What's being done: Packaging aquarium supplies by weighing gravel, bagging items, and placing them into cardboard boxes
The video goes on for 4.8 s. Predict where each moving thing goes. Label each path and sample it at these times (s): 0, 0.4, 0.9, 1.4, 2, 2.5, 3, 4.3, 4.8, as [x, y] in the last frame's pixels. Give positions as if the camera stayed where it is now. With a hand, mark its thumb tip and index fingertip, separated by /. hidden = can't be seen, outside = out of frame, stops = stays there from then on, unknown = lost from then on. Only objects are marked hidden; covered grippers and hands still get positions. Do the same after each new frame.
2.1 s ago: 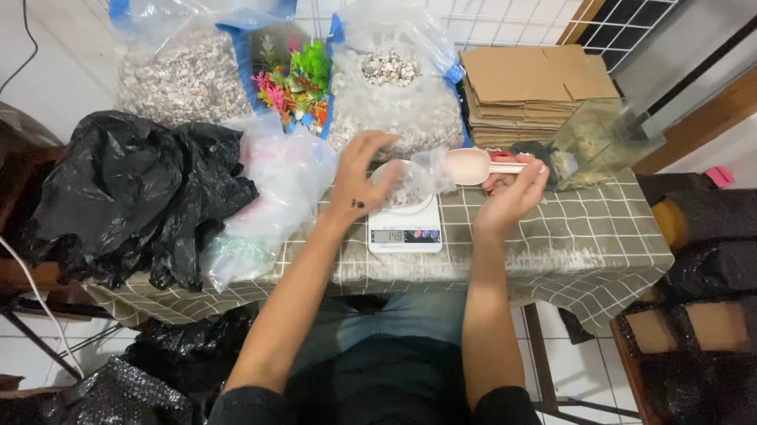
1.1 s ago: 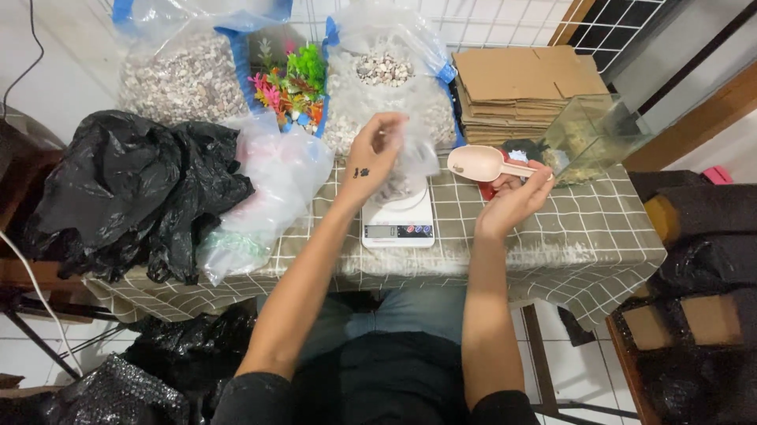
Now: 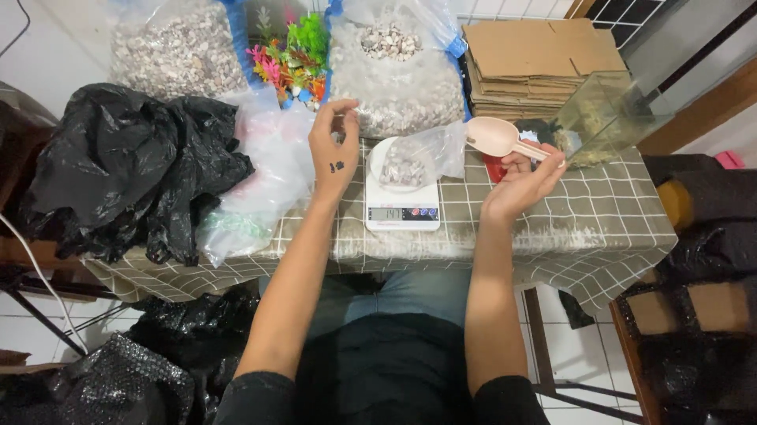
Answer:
pale pink plastic scoop: [500, 139] [485, 150] [501, 151] [477, 140] [466, 139] [507, 124] [505, 129] [473, 144] [483, 143]
small clear bag of gravel: [414, 161] [414, 161] [414, 161] [425, 160] [412, 156] [412, 157] [412, 157] [403, 141] [404, 141]
left hand: [347, 112]/[357, 105] [360, 119]/[371, 112] [380, 123]/[383, 115] [423, 142]/[424, 111] [405, 120]/[406, 102] [358, 124]/[364, 119] [366, 128]/[374, 119] [410, 117]/[407, 103] [350, 128]/[358, 116]
right hand: [564, 158]/[546, 149] [554, 156]/[532, 144] [576, 164]/[555, 156] [557, 138]/[534, 132] [536, 144]/[514, 134] [583, 141]/[561, 132] [571, 155]/[555, 143] [520, 149]/[510, 139] [522, 149]/[514, 138]

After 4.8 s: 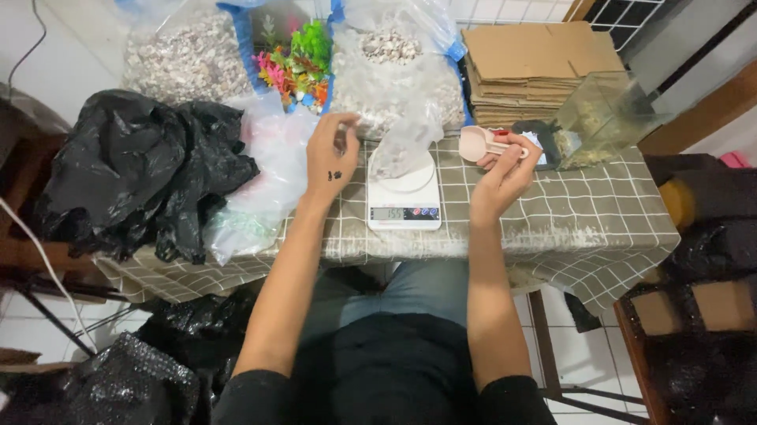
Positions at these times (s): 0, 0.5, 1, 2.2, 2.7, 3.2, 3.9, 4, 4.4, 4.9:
pale pink plastic scoop: [483, 144] [480, 147] [437, 71] outside stops
small clear bag of gravel: [402, 148] [402, 148] [402, 148] [402, 148] [402, 148] [403, 137] [408, 128] [416, 128] [403, 145] [398, 154]
left hand: [351, 130]/[359, 119] [360, 137]/[371, 132] [407, 62]/[399, 27] outside [374, 61]/[379, 53] [407, 156]/[395, 109] [397, 135]/[393, 121] [403, 138]/[399, 119] [365, 104]/[381, 90] [364, 119]/[370, 114]
right hand: [520, 149]/[512, 139] [515, 146]/[513, 139] [458, 18]/[453, 13] outside [443, 98]/[427, 86] [405, 146]/[404, 125] [436, 116]/[430, 118] [456, 115]/[444, 115] [430, 124]/[420, 124] [413, 130]/[410, 139]

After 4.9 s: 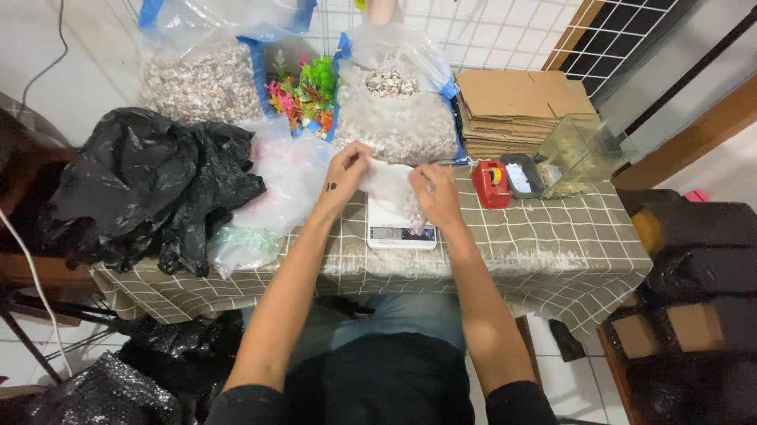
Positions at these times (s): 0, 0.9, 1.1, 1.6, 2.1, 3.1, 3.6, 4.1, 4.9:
small clear bag of gravel: [396, 192] [394, 183] [393, 181] [398, 176] [404, 158] [396, 191] [386, 186] [397, 187] [390, 197]
left hand: [367, 160]/[372, 156] [351, 150]/[350, 147] [351, 147]/[350, 141] [327, 132]/[329, 128] [388, 163]/[382, 154] [382, 161]/[385, 173] [368, 154]/[372, 172] [373, 161]/[370, 169] [382, 162]/[380, 173]
right hand: [412, 172]/[409, 179] [401, 164]/[400, 163] [405, 161]/[402, 158] [428, 149]/[421, 155] [429, 158]/[430, 155] [434, 151]/[410, 138] [476, 143]/[475, 132] [446, 148]/[443, 151] [438, 153]/[431, 162]

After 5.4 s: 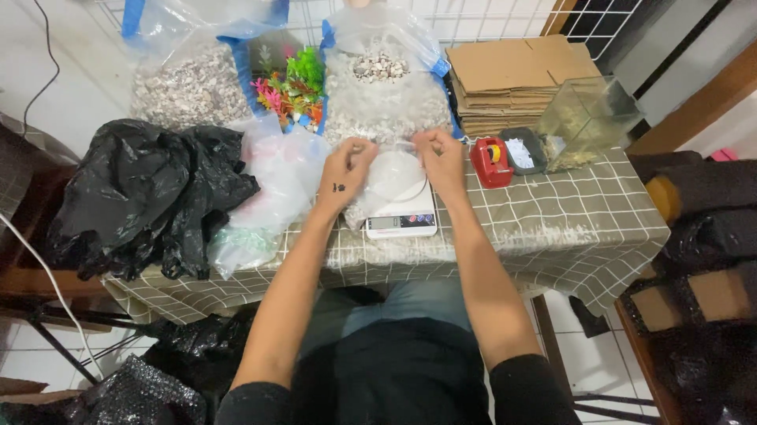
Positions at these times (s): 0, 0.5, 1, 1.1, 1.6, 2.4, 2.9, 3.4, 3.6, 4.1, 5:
small clear bag of gravel: [381, 185] [382, 181] [381, 185] [382, 184] [381, 186] [386, 183] [384, 177] [382, 173] [384, 171] [382, 165] [384, 130]
left hand: [370, 147]/[374, 152] [368, 146]/[378, 149] [372, 146]/[380, 150] [375, 148]/[383, 151] [380, 150]/[386, 156] [379, 150]/[384, 155] [359, 143]/[368, 143] [356, 142]/[363, 132] [358, 143]/[369, 132] [372, 148]/[371, 140] [346, 129]/[342, 124]
right hand: [418, 136]/[415, 144] [409, 138]/[400, 127] [405, 140]/[404, 138] [406, 141]/[405, 138] [405, 155]/[403, 148] [415, 134]/[420, 125] [428, 130]/[435, 109] [413, 142]/[416, 120] [442, 126]/[442, 112] [436, 127]/[466, 105] [401, 140]/[402, 144]

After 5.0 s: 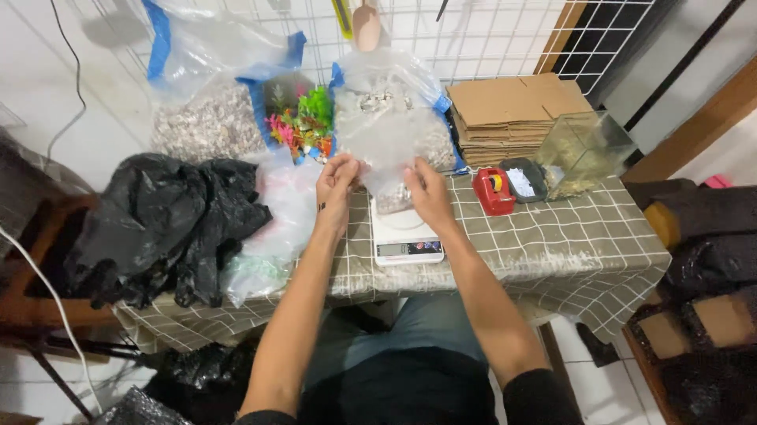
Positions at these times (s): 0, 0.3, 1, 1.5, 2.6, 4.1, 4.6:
small clear bag of gravel: [390, 163] [390, 170] [385, 171] [384, 184] [405, 157] [413, 161] [402, 180]
left hand: [355, 162]/[351, 157] [353, 163]/[352, 159] [326, 156]/[325, 157] [313, 156]/[327, 156] [405, 193]/[394, 182] [410, 220]/[404, 176] [400, 213]/[408, 195]
right hand: [406, 172]/[407, 175] [404, 174]/[408, 181] [403, 173]/[403, 179] [401, 176]/[401, 184] [427, 165]/[438, 155] [431, 158]/[427, 156] [410, 166]/[410, 159]

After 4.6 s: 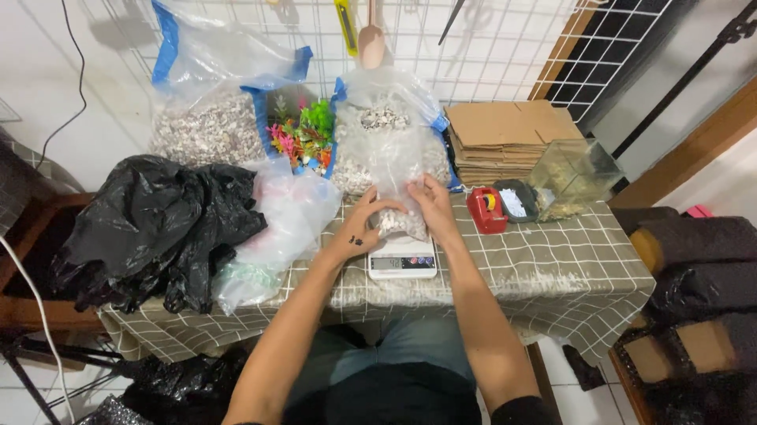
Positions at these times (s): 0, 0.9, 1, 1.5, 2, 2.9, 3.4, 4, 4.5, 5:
small clear bag of gravel: [400, 195] [386, 175] [387, 175] [389, 181] [392, 199] [383, 187] [397, 211] stops
left hand: [398, 227]/[406, 210] [376, 187]/[365, 214] [376, 188]/[365, 211] [378, 193]/[361, 172] [378, 200]/[375, 178] [377, 190]/[378, 187] [388, 200]/[384, 180] [391, 211]/[394, 204] [300, 204]/[305, 194] [187, 256]/[149, 225]
right hand: [409, 182]/[409, 175] [395, 196]/[395, 187] [403, 189]/[399, 188] [404, 187]/[403, 181] [401, 194]/[409, 184] [402, 201]/[408, 169] [415, 198]/[418, 197] [407, 199]/[408, 202] [321, 205]/[315, 198] [201, 238]/[177, 229]

